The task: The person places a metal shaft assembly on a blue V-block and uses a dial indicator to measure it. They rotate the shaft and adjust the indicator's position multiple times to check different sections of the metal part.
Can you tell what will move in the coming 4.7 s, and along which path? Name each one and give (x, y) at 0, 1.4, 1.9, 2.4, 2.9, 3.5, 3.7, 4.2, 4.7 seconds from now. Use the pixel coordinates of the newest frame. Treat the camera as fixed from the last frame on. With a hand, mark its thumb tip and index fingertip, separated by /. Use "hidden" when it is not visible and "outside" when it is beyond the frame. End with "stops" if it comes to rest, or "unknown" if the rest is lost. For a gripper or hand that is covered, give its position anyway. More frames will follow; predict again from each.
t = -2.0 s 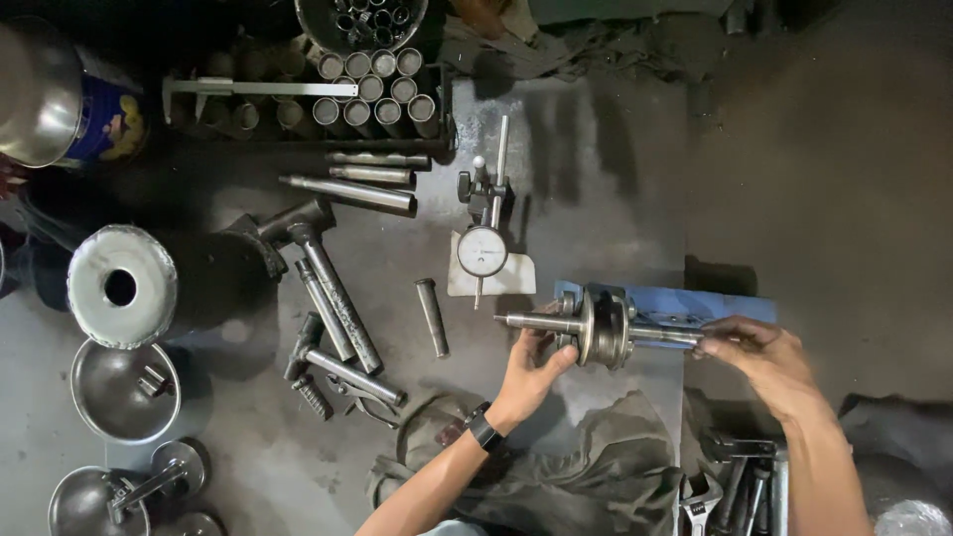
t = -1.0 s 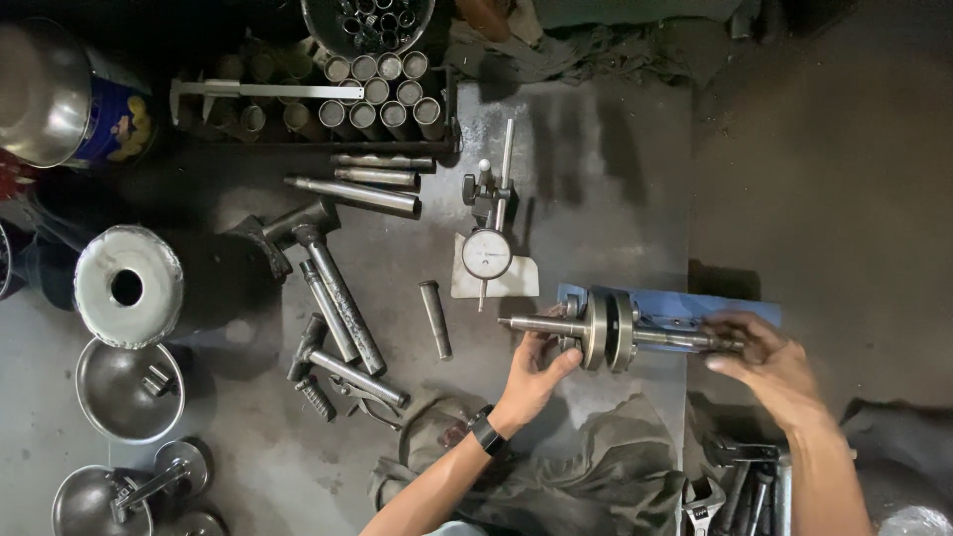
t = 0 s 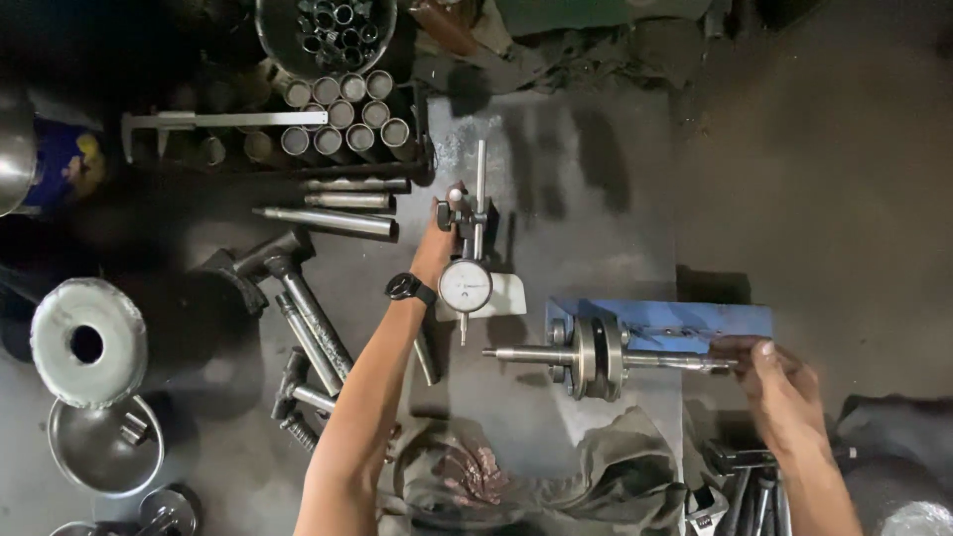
steel crankshaft assembly with connecting rod: (599, 356) (611, 371) (607, 370) (607, 371) (605, 371) (605, 371) (607, 366) (597, 358) (599, 358)
dial indicator on magnetic stand: (471, 252) (541, 264) (539, 265) stops
left hand: (467, 231)/(466, 194) (524, 251)/(509, 198) (521, 249)/(508, 200) (524, 251)/(507, 199) (521, 251)/(506, 198) (522, 253)/(505, 199) (515, 276)/(491, 222) (566, 397)/(547, 343) (570, 393)/(552, 343)
right hand: (760, 340)/(732, 344) (726, 376)/(716, 379) (714, 388)/(712, 368) (716, 374)/(710, 379) (710, 392)/(708, 360) (717, 380)/(709, 378) (726, 370)/(710, 361) (715, 365)/(709, 362) (723, 365)/(711, 354)

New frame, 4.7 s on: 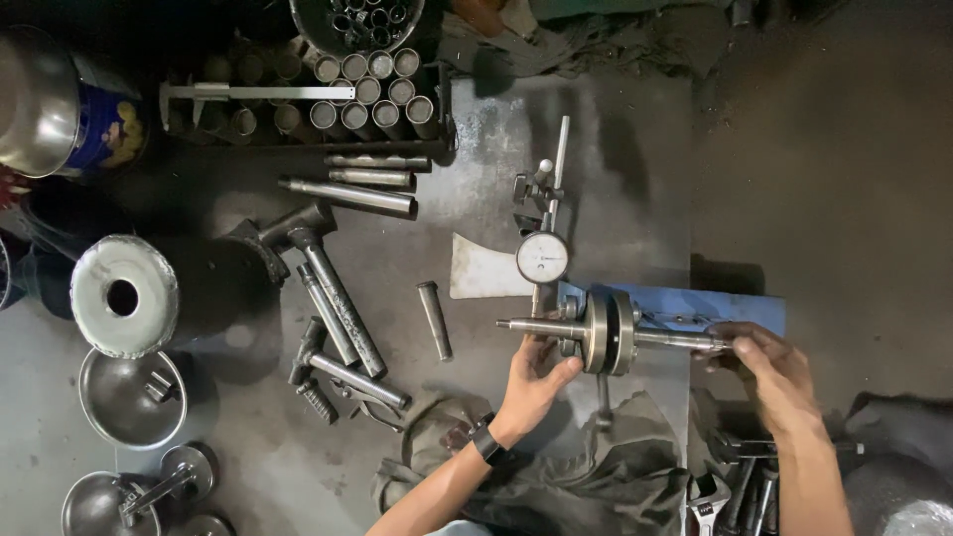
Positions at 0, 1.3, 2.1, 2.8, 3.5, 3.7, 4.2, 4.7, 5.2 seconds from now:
left hand: (576, 362)/(561, 315) (575, 361)/(561, 316) (575, 365)/(565, 326) (575, 364)/(563, 325) (577, 364)/(562, 320) (576, 365)/(564, 324) (576, 363)/(567, 325) stops
right hand: (734, 343)/(722, 333) (732, 338)/(717, 332) (724, 348)/(718, 326) (718, 350)/(716, 339) (727, 341)/(720, 333) (729, 342)/(722, 334) (722, 343)/(719, 338) stops

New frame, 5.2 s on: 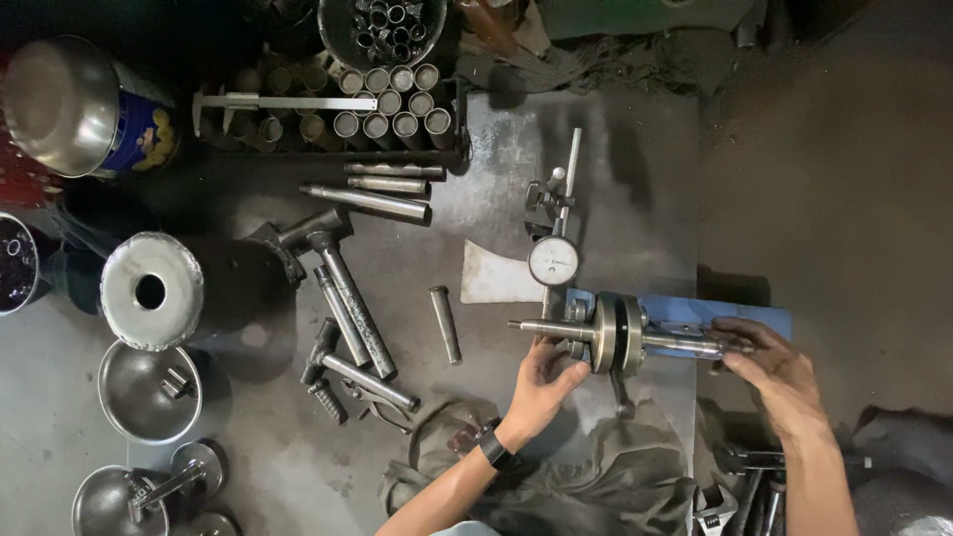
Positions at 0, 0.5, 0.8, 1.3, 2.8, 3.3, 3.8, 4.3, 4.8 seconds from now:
steel crankshaft assembly with connecting rod: (618, 333) (617, 335) (617, 335) (619, 369) (346, 533) (369, 374) (333, 355) (351, 350) (299, 422)
small metal hammer: (354, 372) (354, 372) (354, 372) (354, 372) (324, 384) (479, 256) (384, 405) (407, 427) (377, 280)
left hand: (582, 367)/(577, 338) (582, 369)/(576, 339) (583, 368)/(575, 336) (554, 362)/(560, 361) outside/(352, 505) (302, 399)/(334, 348) (273, 365)/(322, 324) (294, 363)/(329, 330) (236, 441)/(273, 394)
right hand: (724, 359)/(724, 328) (725, 351)/(724, 343) (718, 361)/(723, 341) (675, 374)/(697, 304) (343, 386)/(330, 362) (495, 320)/(500, 310) (424, 449)/(429, 406) (441, 442)/(422, 401) (399, 311)/(398, 269)

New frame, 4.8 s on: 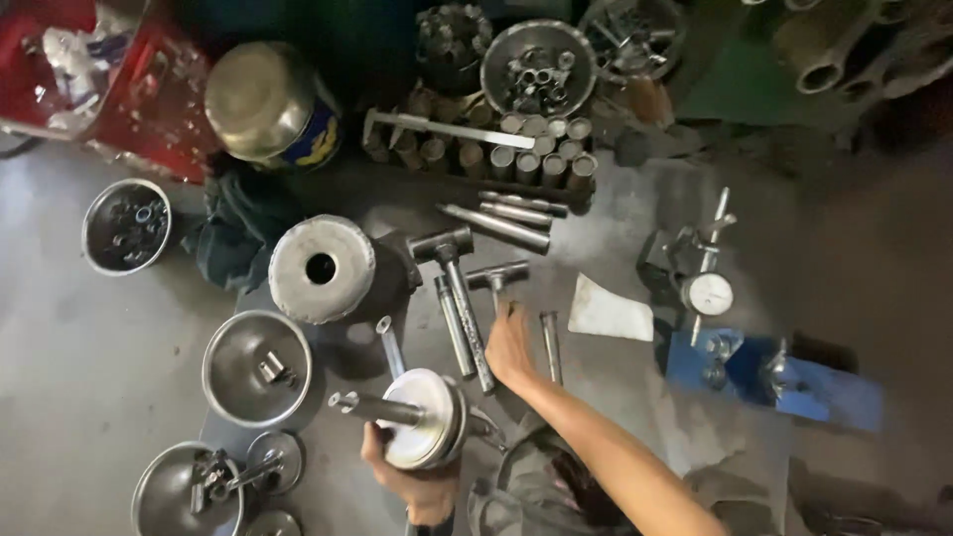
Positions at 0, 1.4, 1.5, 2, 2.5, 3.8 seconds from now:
steel crankshaft assembly with connecting rod: (423, 420) (779, 377) (773, 378) (753, 374) (731, 379) (729, 382)
small metal hammer: (502, 299) (545, 290) stops
left hand: (367, 428)/(400, 389) (712, 372)/(711, 355) (705, 373)/(703, 357) (692, 371)/(692, 365) (703, 394)/(682, 358) (710, 398)/(686, 364)
right hand: (503, 334)/(507, 295) (857, 409)/(859, 382) (846, 409)/(849, 383) (813, 400)/(813, 381) (843, 401)/(833, 397) (835, 410)/(822, 409)

